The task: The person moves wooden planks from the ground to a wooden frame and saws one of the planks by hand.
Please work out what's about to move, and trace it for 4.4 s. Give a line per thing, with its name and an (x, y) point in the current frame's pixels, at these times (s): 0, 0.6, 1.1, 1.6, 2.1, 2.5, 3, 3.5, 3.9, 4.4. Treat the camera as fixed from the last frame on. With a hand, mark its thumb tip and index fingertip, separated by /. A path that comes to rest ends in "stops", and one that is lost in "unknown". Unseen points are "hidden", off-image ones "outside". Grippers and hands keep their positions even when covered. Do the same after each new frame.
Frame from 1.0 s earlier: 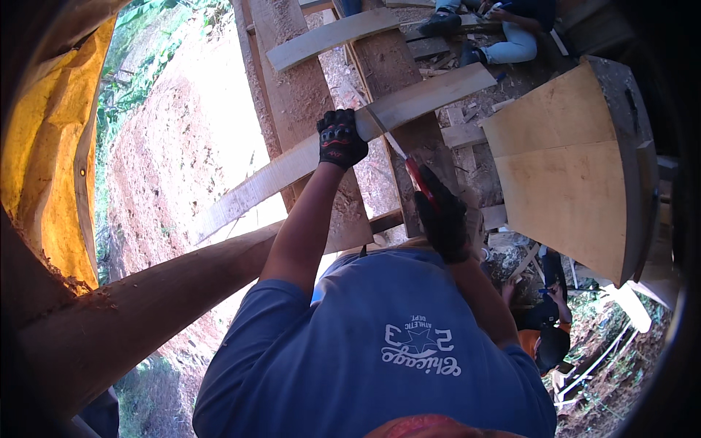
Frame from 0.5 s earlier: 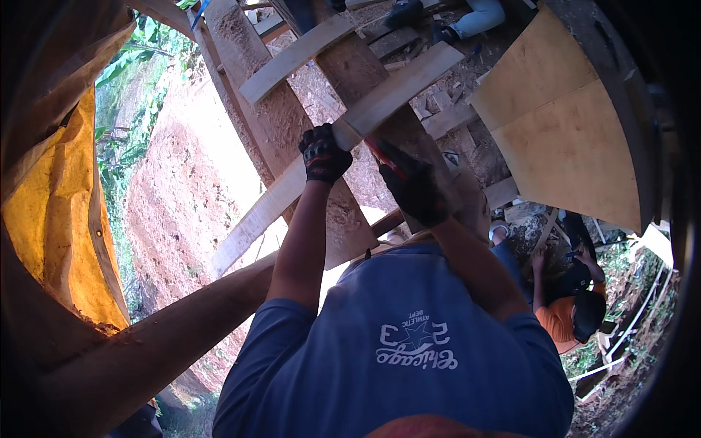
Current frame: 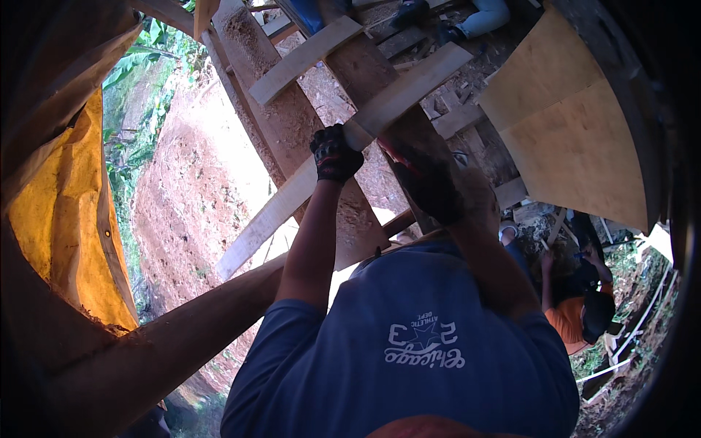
hand saw with red handle: (379, 140) (376, 136) (388, 154) (395, 160) (390, 157) (367, 126) (401, 162) (399, 162) (371, 130) (474, 226)
right hand: (400, 171)/(398, 144) (398, 164)/(395, 140) (417, 190)/(416, 163) (436, 213)/(434, 183) (423, 196)/(421, 170) (394, 152)/(390, 127) (434, 202)/(431, 172) (428, 203)/(426, 177) (400, 159)/(397, 136) (515, 288)/(522, 267)

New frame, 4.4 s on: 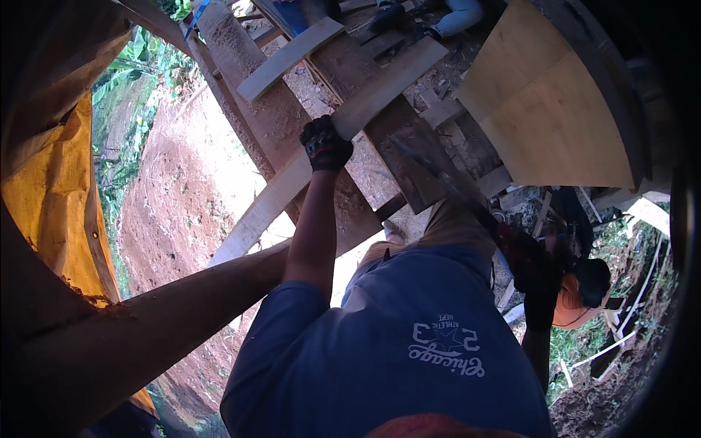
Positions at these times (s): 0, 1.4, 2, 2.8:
hand saw with red handle: (466, 198) (519, 166) (515, 159) (511, 102)
left hand: (342, 139)/(330, 123) (446, 142)/(428, 110) (462, 150)/(449, 120) (360, 142)/(333, 124)
right hand: (515, 255)/(519, 233) (537, 183)/(536, 175) (532, 189)/(537, 176) (530, 152)/(536, 125)

